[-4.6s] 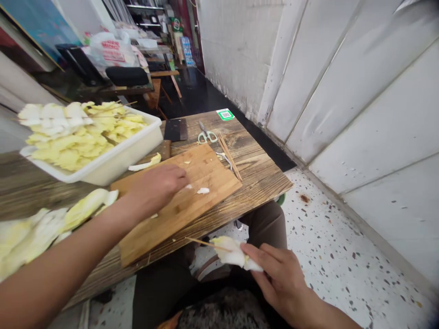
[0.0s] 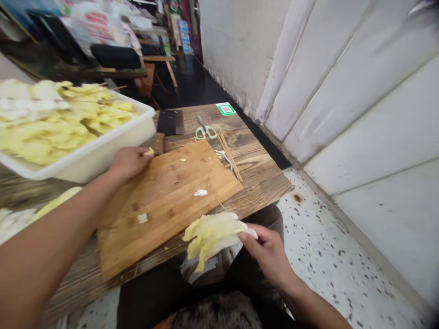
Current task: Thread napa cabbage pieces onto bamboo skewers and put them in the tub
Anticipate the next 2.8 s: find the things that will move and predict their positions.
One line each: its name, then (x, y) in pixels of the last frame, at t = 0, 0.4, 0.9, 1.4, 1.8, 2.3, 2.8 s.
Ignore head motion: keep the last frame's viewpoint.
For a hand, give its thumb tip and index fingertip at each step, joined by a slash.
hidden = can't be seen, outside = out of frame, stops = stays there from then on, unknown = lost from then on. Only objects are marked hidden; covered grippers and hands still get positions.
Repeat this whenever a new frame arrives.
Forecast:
bamboo skewer with cabbage: (215, 236) (222, 230) (215, 236) (217, 270) (205, 328) (205, 328) (208, 326)
napa cabbage piece: hidden hidden hidden (223, 273) (207, 321) stops
napa cabbage piece: (214, 232) (220, 224) (213, 228) (202, 265) (182, 324) stops
narrow napa cabbage piece: (147, 152) (168, 188) (148, 197) (153, 222) (141, 324) (142, 327) (145, 327)
left hand: (155, 149)/(146, 150) (155, 207)/(169, 202) (152, 181)/(148, 175) (131, 244)/(152, 218) outside outside outside
right hand: (238, 233)/(233, 237) (245, 232)/(246, 242) (235, 236)/(238, 243) (244, 280)/(228, 265) outside/(219, 316) outside/(218, 319) outside/(220, 317)

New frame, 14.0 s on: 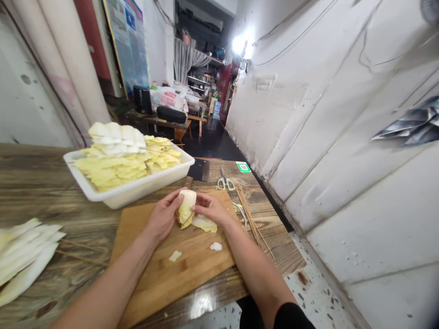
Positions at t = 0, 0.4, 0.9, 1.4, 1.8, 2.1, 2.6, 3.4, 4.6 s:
bunch of napa cabbage leaves: (187, 207) (191, 208) (191, 206) (193, 210) (194, 210) (198, 207) (199, 208) (197, 203) (190, 205)
left hand: (187, 194)/(189, 187) (185, 192)/(188, 193) (191, 196)/(187, 189) (189, 200)/(184, 195) (186, 195)/(186, 194) (189, 196)/(188, 194) (196, 200)/(195, 198) (196, 206)/(193, 194) (183, 198)/(185, 187)
right hand: (186, 207)/(186, 197) (199, 204)/(197, 189) (190, 208)/(192, 203) (193, 205)/(197, 206) (196, 206)/(197, 207) (202, 199)/(201, 204) (194, 202)/(200, 204) (194, 201)/(199, 191) (198, 199)/(196, 197)

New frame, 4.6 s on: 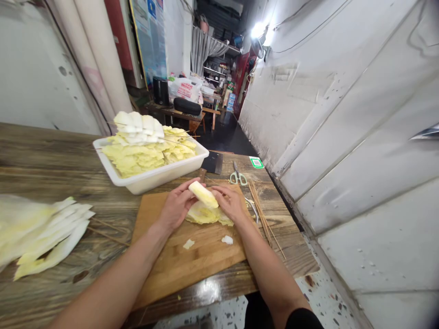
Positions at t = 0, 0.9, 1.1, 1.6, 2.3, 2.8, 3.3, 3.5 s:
bunch of napa cabbage leaves: (204, 198) (206, 198) (207, 200) (206, 201) (206, 204) (208, 206) (207, 210) (209, 211)
small yellow cabbage leaf: hidden hidden hidden hidden (207, 196) (216, 199) (223, 179) (212, 185)
left hand: (198, 191)/(199, 179) (204, 194)/(201, 179) (204, 192)/(201, 179) (203, 197)/(205, 192) (201, 202)/(199, 194) (197, 201)/(197, 194) (202, 208)/(208, 191) (206, 197)/(206, 188)
right hand: (211, 193)/(210, 190) (215, 196)/(211, 187) (217, 193)/(213, 187) (205, 198)/(204, 195) (211, 199)/(210, 191) (222, 191)/(220, 183) (227, 185)/(226, 177) (216, 191)/(216, 180)

